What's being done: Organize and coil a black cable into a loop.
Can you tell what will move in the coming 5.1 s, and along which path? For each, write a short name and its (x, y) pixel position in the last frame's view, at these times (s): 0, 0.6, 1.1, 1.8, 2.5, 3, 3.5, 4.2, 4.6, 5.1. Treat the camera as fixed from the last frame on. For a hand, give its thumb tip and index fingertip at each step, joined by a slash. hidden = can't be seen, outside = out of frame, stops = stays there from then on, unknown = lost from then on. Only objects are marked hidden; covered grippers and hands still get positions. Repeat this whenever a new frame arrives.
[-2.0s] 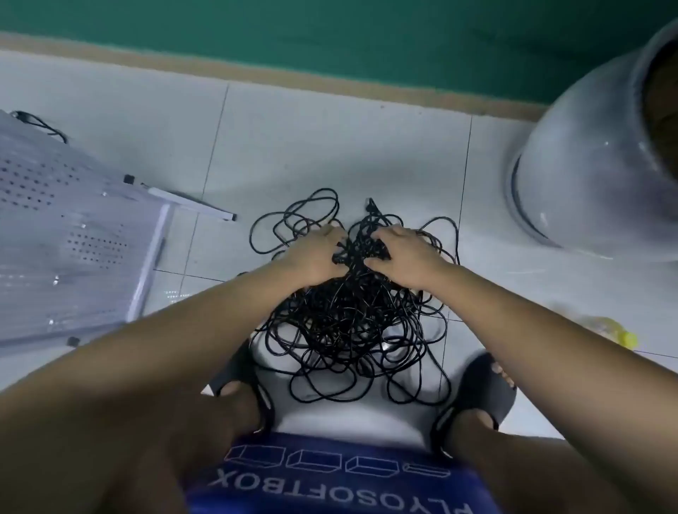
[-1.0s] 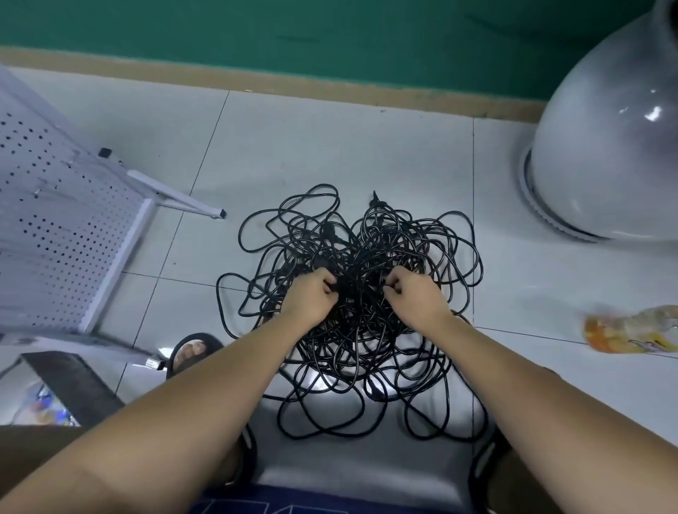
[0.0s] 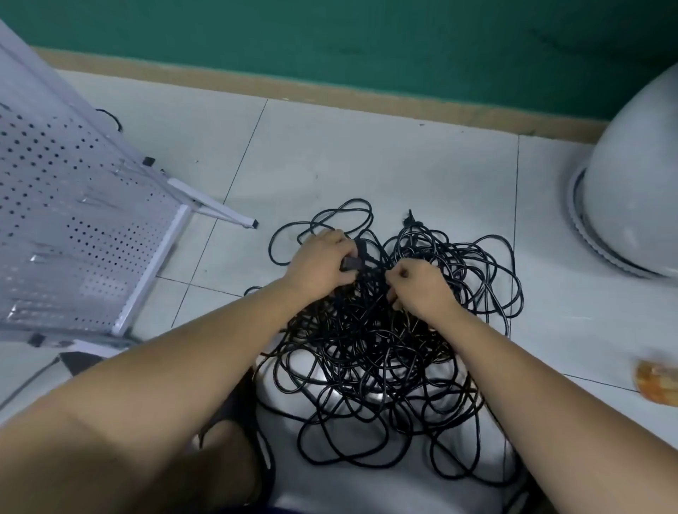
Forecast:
black power cable: (366, 286) (431, 192) outside hidden outside hidden hidden hidden hidden hidden
left hand: (356, 274)/(352, 258) (434, 203)/(429, 167) (628, 190)/(561, 63) unknown
right hand: (391, 273)/(389, 285) (431, 129)/(410, 178) unknown

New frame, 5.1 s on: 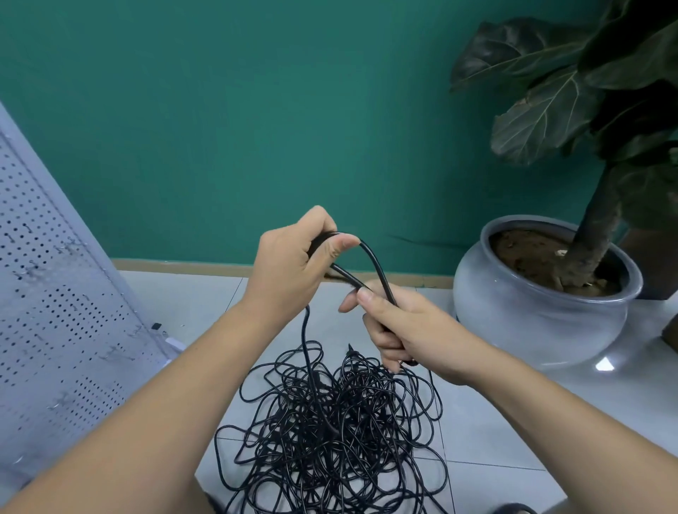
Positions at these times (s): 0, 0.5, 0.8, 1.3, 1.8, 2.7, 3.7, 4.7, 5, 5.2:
black power cable: (366, 284) (368, 296) (358, 295) (346, 290) (337, 287) (442, 232) (344, 298) (320, 299) (320, 296) (349, 274)
left hand: (352, 229)/(324, 247) (378, 230)/(358, 243) (363, 235)/(358, 223) (355, 218)/(347, 205) (332, 199)/(334, 198) (413, 355)/(414, 374) (345, 257)/(304, 240) (324, 211)/(311, 220) (306, 191)/(311, 215) (299, 197)/(327, 224)
right hand: (362, 293)/(345, 311) (344, 322)/(344, 337) (337, 314)/(333, 336) (308, 318)/(321, 316) (311, 292)/(330, 325) (417, 213)/(440, 249) (308, 318)/(337, 336) (292, 325)/(326, 341) (297, 316)/(324, 340) (324, 285)/(344, 322)

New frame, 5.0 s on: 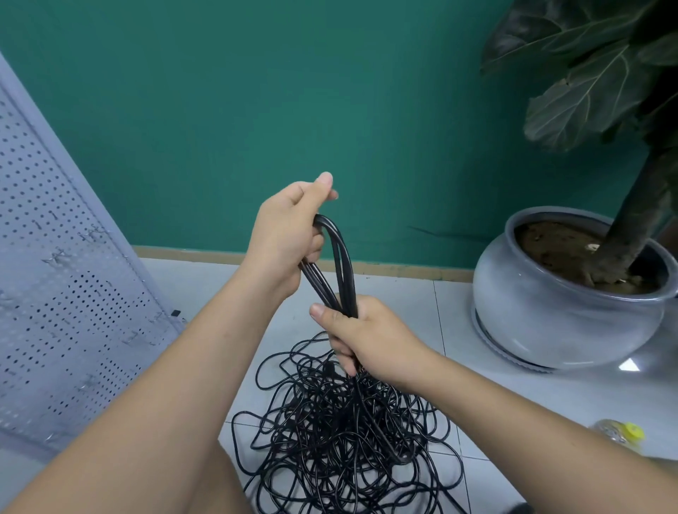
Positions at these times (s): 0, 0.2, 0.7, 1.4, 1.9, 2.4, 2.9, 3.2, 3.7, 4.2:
black power cable: (341, 288) (373, 267) (467, 215) (392, 268) (370, 287) (368, 300) (356, 297) (341, 295) (422, 239) (466, 217)
left hand: (328, 178)/(333, 205) (321, 185)/(349, 214) (428, 333)/(438, 357) (390, 295)/(370, 273) (372, 261)/(356, 193) (365, 252)/(349, 228) (364, 212)/(357, 196) (342, 180)/(331, 206) (377, 256)/(395, 280) (425, 329)/(427, 340)
right hand: (318, 308)/(346, 334) (345, 277)/(366, 316) (436, 205)/(444, 247) (380, 254)/(397, 313) (341, 311)/(378, 325) (345, 321)/(361, 327) (316, 346)/(331, 351) (314, 333)/(329, 350) (391, 238)/(398, 279) (437, 212)/(435, 254)

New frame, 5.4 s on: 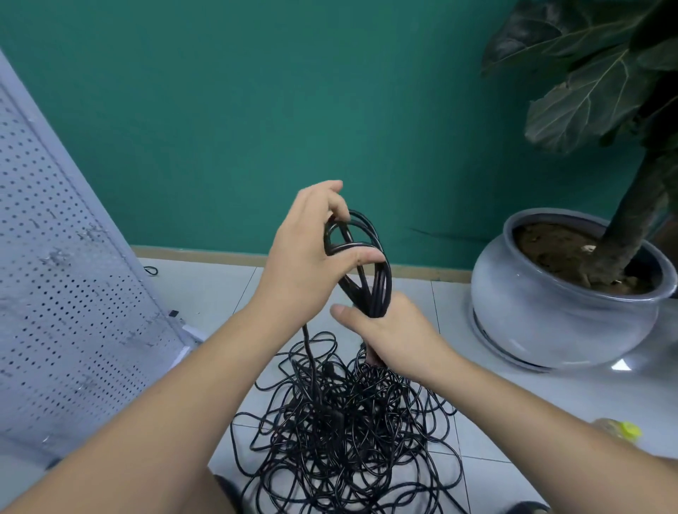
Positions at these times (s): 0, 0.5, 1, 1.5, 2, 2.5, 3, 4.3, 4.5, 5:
black power cable: (369, 286) (368, 284) (372, 286) (355, 293) (396, 254) (466, 217) (492, 213) (377, 299) (369, 298) (362, 287)
left hand: (380, 252)/(345, 220) (367, 245)/(344, 193) (375, 224)/(372, 210) (364, 196)/(325, 231) (336, 201)/(367, 244) (430, 331)/(440, 350) (449, 342)/(415, 361) (373, 232)/(380, 238) (378, 228)/(376, 218) (367, 209)/(357, 204)
right hand: (333, 302)/(369, 326) (348, 308)/(354, 318) (334, 338)/(338, 311) (328, 338)/(343, 347) (361, 268)/(378, 297) (426, 214)/(432, 250) (459, 214)/(475, 249) (343, 348)/(329, 315) (329, 347)/(326, 335) (338, 322)/(348, 339)

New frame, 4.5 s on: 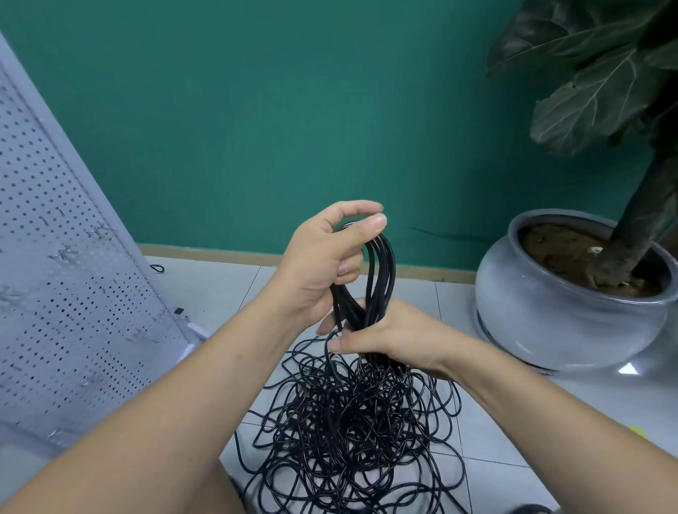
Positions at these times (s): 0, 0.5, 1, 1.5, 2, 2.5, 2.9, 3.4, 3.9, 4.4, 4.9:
black power cable: (371, 297) (364, 286) (429, 244) (457, 228) (463, 230) (388, 285) (367, 299) (371, 299) (355, 289) (408, 249) (461, 219)
left hand: (381, 228)/(378, 218) (370, 208)/(360, 204) (385, 260)/(407, 288) (409, 310)/(409, 313) (424, 343)/(413, 348) (372, 261)/(358, 248) (372, 259)/(369, 214) (382, 246)/(370, 224) (356, 211)/(348, 201) (369, 242)/(390, 265) (441, 357)/(443, 364)
right hand: (331, 346)/(328, 333) (340, 320)/(350, 338) (390, 264)/(400, 285) (414, 239)/(427, 264) (439, 246)/(450, 260) (388, 256)/(365, 307) (334, 337)/(358, 342) (357, 338)/(344, 317) (333, 338)/(344, 340) (384, 279)/(388, 294) (428, 245)/(436, 260)

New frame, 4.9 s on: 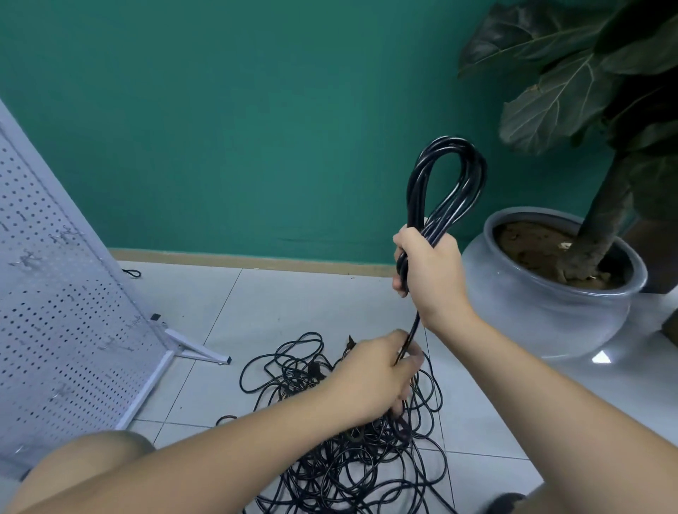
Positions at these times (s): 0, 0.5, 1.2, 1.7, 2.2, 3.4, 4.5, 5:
black power cable: (432, 217) (379, 263) (338, 298) (340, 297) (336, 287) (383, 269) (344, 293) (354, 282)
left hand: (416, 354)/(418, 360) (358, 252)/(350, 258) (348, 236)/(313, 236) (343, 222)/(340, 222) (344, 202)/(337, 197) (372, 278)/(354, 272) (354, 212)/(331, 213) (356, 198)/(342, 204)
right hand: (400, 243)/(408, 258) (353, 262)/(364, 294) (313, 301)/(335, 335) (311, 342)/(305, 333) (310, 323)/(322, 328) (356, 268)/(370, 297) (313, 329)/(316, 327) (335, 316)/(341, 325)

